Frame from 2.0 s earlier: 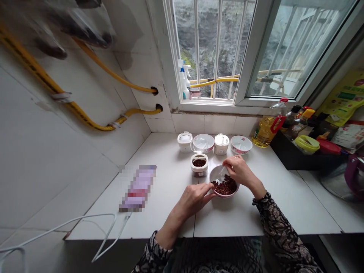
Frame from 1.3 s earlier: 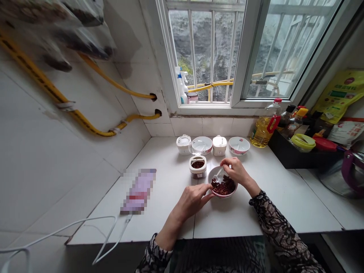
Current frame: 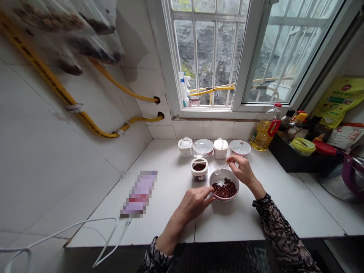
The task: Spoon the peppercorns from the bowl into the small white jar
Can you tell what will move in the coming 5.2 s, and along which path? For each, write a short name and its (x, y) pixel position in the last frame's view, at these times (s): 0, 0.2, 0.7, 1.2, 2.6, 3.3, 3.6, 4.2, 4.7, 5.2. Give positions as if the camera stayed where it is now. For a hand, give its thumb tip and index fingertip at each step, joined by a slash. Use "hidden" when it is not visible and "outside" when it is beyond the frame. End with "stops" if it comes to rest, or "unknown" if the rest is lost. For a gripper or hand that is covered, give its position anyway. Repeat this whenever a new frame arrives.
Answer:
small white plastic spoon: (222, 168) (222, 176) (218, 180) (219, 174) (220, 180) (220, 174) (221, 174) (206, 166) (220, 177) (221, 174)
right hand: (229, 162)/(225, 164) (227, 168)/(223, 171) (223, 172)/(218, 175) (227, 167)/(223, 168) (223, 172)/(220, 176) (229, 167)/(224, 168) (229, 167)/(225, 168) (216, 166)/(210, 168) (224, 170)/(220, 173) (228, 167)/(224, 169)

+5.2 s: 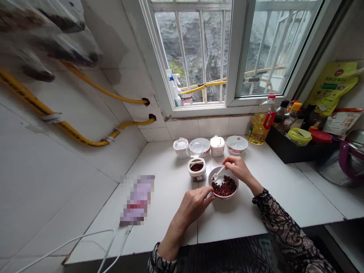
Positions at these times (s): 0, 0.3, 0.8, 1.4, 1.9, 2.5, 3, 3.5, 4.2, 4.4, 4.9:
small white plastic spoon: (219, 172) (219, 173) (206, 163) (221, 174) (219, 173) (211, 161) (215, 163) (219, 174) (219, 175) (219, 173) (204, 163)
right hand: (226, 164)/(222, 166) (226, 165)/(221, 167) (215, 161)/(211, 160) (225, 166)/(221, 169) (227, 165)/(222, 167) (221, 157)/(218, 158) (223, 158)/(219, 160) (223, 168)/(220, 172) (224, 168)/(220, 171) (226, 166)/(222, 167) (213, 161)/(208, 163)

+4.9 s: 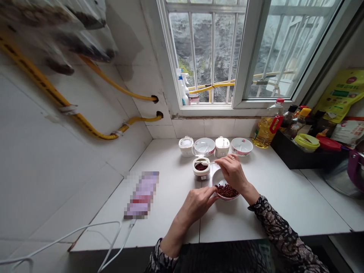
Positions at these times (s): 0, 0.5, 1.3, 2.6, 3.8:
small white plastic spoon: (209, 163) (233, 169) (228, 174) (223, 171) (227, 172)
right hand: (219, 162)/(213, 164) (236, 161)/(233, 164) (230, 167)/(226, 168) (229, 162)/(228, 163) (234, 164)/(230, 167)

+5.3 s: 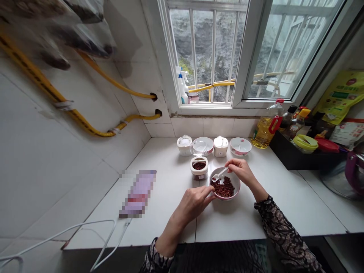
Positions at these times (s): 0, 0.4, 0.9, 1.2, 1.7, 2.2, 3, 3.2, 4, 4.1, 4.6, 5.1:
small white plastic spoon: (220, 174) (211, 160) (219, 167) (222, 173) (223, 171) (220, 172) (226, 171) (221, 174) (221, 173) (220, 171) (207, 163) (226, 171)
right hand: (229, 167)/(225, 167) (222, 157)/(219, 157) (228, 160)/(224, 162) (225, 168)/(222, 170) (231, 163)/(227, 166) (228, 163)/(225, 164) (232, 163)/(228, 165) (226, 168)/(221, 170) (229, 165)/(226, 166) (227, 164)/(225, 165) (217, 165)/(209, 166) (229, 165)/(225, 168)

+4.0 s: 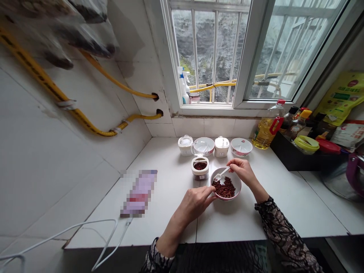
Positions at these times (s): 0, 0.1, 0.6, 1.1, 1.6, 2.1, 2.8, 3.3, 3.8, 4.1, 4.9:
small white plastic spoon: (222, 173) (221, 172) (208, 163) (227, 171) (224, 172) (220, 170) (222, 166) (223, 173) (222, 173) (220, 170) (224, 167)
right hand: (230, 165)/(227, 166) (228, 164)/(226, 165) (218, 165)/(211, 166) (230, 166)/(226, 168) (231, 165)/(227, 167) (228, 163)/(225, 164) (231, 161)/(226, 161) (227, 167)/(222, 170) (230, 165)/(226, 166) (227, 163)/(226, 164) (233, 159)/(228, 160)

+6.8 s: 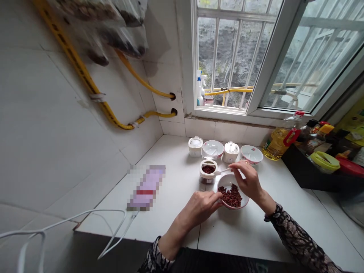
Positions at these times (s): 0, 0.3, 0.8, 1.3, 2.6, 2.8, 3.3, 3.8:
small white plastic spoon: (224, 171) (229, 177) (229, 181) (231, 180) (234, 178) (232, 181) stops
right hand: (234, 168)/(228, 169) (238, 171)/(234, 172) (234, 176)/(229, 178) (237, 173)/(232, 175) (239, 172)/(234, 174) (237, 176)/(232, 178) (240, 173)/(235, 174) (238, 174)/(232, 178)

